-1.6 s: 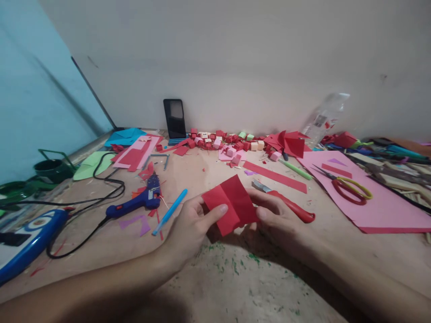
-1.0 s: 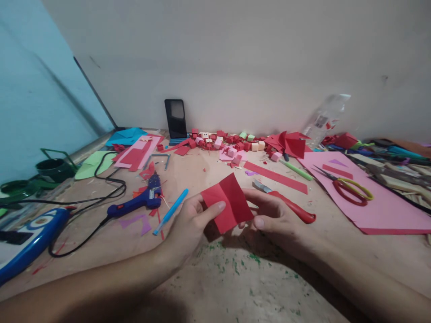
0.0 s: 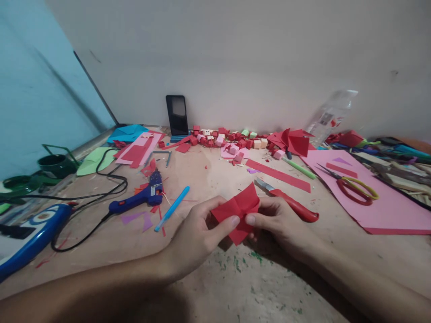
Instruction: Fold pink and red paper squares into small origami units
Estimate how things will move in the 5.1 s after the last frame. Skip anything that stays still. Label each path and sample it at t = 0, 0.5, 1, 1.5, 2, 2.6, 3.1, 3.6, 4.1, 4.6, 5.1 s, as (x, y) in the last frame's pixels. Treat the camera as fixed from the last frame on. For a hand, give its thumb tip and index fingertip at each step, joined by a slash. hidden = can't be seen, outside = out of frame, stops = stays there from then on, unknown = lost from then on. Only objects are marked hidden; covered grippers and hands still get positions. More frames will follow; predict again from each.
red origami paper square: (238, 212) (238, 213) (236, 215) (233, 217) (231, 213) (231, 213) (234, 217) (235, 220) (232, 215) (228, 212) (227, 209)
left hand: (244, 217)/(240, 220) (240, 220)/(239, 223) (242, 219)/(241, 233) (241, 217)/(242, 222) (239, 215)/(239, 224) (239, 218)/(236, 228) (240, 221)/(235, 236) (239, 225)/(231, 239) (238, 216)/(235, 226) (236, 213)/(233, 225) (234, 209)/(231, 225)
right hand: (241, 222)/(242, 224) (237, 223)/(250, 227) (233, 230)/(246, 233) (237, 226)/(242, 228) (240, 214)/(241, 223) (238, 214)/(245, 227) (240, 214)/(244, 224) (243, 209)/(256, 229) (235, 217)/(251, 237) (236, 217)/(248, 235) (236, 218)/(247, 232)

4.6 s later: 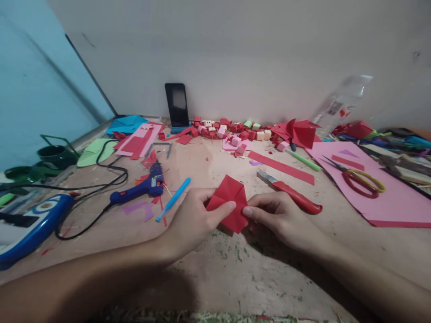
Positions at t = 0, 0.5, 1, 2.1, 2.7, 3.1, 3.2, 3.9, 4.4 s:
left hand: (237, 204)/(234, 216) (235, 200)/(232, 216) (235, 200)/(228, 215) (238, 196)/(235, 202) (239, 203)/(238, 207) (240, 204)/(237, 210) (242, 205)/(235, 214) (243, 210)/(238, 210) (244, 209)/(238, 209)
right hand: (238, 208)/(250, 226) (238, 209)/(248, 223) (238, 208)/(246, 220) (249, 211)/(239, 212) (240, 218)/(239, 224) (239, 222)/(236, 227) (240, 217)/(239, 223) (239, 214)/(249, 211) (240, 203)/(246, 207)

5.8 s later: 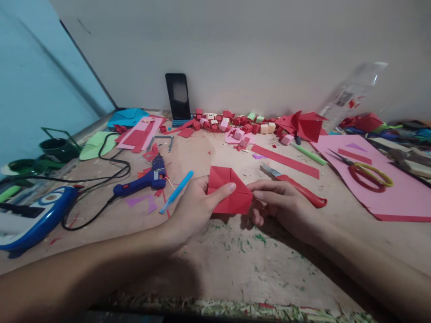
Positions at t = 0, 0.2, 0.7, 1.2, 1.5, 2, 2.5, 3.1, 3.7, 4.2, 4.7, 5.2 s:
red origami paper square: (229, 191) (230, 192) (233, 196) (233, 195) (233, 194) (232, 193) (234, 195) (235, 195) (233, 194) (232, 194) (231, 193) (237, 202)
left hand: (239, 185)/(236, 195) (240, 186)/(237, 193) (246, 195)/(241, 202) (244, 198)/(241, 204) (245, 195)/(243, 204) (245, 194)/(242, 205) (246, 195)/(245, 207) (248, 196)/(246, 209) (244, 197)/(244, 210) (243, 196)/(243, 214) (243, 195)/(240, 209) (247, 207)/(236, 220)
right hand: (250, 195)/(244, 198) (245, 208)/(237, 202) (237, 212)/(244, 215) (240, 205)/(242, 213) (239, 205)/(243, 216) (241, 200)/(245, 218) (237, 204)/(241, 214) (239, 202)/(243, 214) (240, 205)/(241, 214) (242, 203)/(244, 220) (246, 199)/(252, 211) (247, 200)/(249, 211)

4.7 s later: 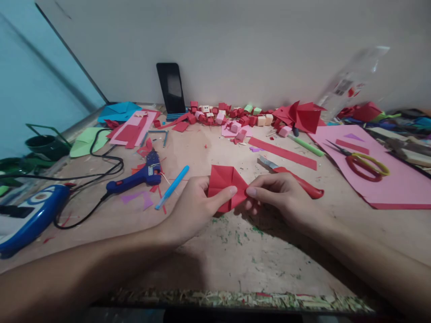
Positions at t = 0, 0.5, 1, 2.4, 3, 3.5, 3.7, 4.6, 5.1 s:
red origami paper square: (227, 187) (234, 195) (237, 202) (232, 191) (232, 192) (232, 192) (231, 195) (236, 203) (239, 207)
left hand: (239, 188)/(237, 202) (244, 200)/(232, 213) (246, 209)/(233, 223) (243, 196)/(241, 204) (242, 195)/(241, 202) (242, 191)/(240, 198) (237, 184)/(236, 192) (238, 187)/(232, 191) (233, 195)/(240, 199)
right hand: (242, 191)/(248, 204) (243, 193)/(246, 204) (241, 192)/(253, 208) (232, 211)/(241, 223) (232, 217)/(242, 228) (235, 199)/(249, 218) (235, 198)/(250, 217) (237, 195)/(248, 209) (237, 198)/(247, 210)

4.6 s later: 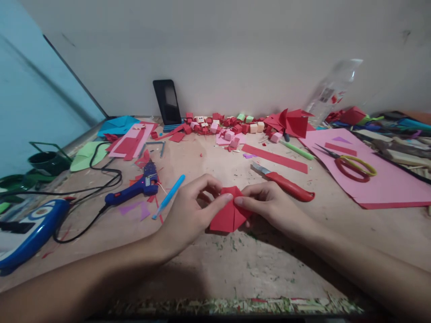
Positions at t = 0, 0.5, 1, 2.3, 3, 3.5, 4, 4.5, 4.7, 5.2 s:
red origami paper square: (229, 210) (232, 213) (235, 211) (234, 210) (232, 211) (233, 214) (232, 217) (231, 222) (231, 222) (230, 227)
left hand: (230, 194)/(225, 198) (225, 202)/(232, 206) (227, 204)/(236, 207) (233, 198)/(236, 203) (233, 200)/(234, 207) (232, 200)/(234, 209) (233, 202)/(233, 210) (233, 201)/(234, 208) (233, 202)/(233, 208) (234, 205)/(235, 212)
right hand: (229, 202)/(241, 215) (229, 205)/(239, 216) (232, 201)/(239, 211) (234, 198)/(235, 208) (232, 201)/(232, 209) (232, 203)/(233, 212) (230, 205)/(232, 213) (231, 209)/(236, 221) (229, 209)/(234, 220) (229, 216)/(241, 228)

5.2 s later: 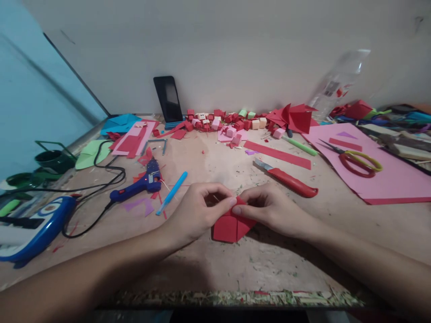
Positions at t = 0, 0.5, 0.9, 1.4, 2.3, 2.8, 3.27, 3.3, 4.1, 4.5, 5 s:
red origami paper square: (232, 223) (233, 220) (240, 207) (240, 200) (245, 191) (241, 196) (236, 195) (234, 194) (228, 199) (227, 192) (229, 190)
left hand: (236, 201)/(237, 208) (238, 197)/(237, 206) (235, 193)/(234, 206) (234, 189)/(228, 205) (235, 204)/(244, 203) (246, 207)/(228, 201) (244, 205)/(231, 185) (243, 203)/(231, 185) (239, 191)/(232, 202) (231, 181)/(228, 194) (234, 188)/(233, 199)
right hand: (231, 211)/(243, 224) (232, 204)/(242, 218) (236, 193)/(240, 205) (238, 188)/(239, 199) (241, 179)/(244, 189) (236, 188)/(240, 199) (236, 193)/(231, 192) (236, 195)/(231, 190) (232, 202)/(239, 212) (231, 204)/(233, 210) (232, 198)/(235, 205)

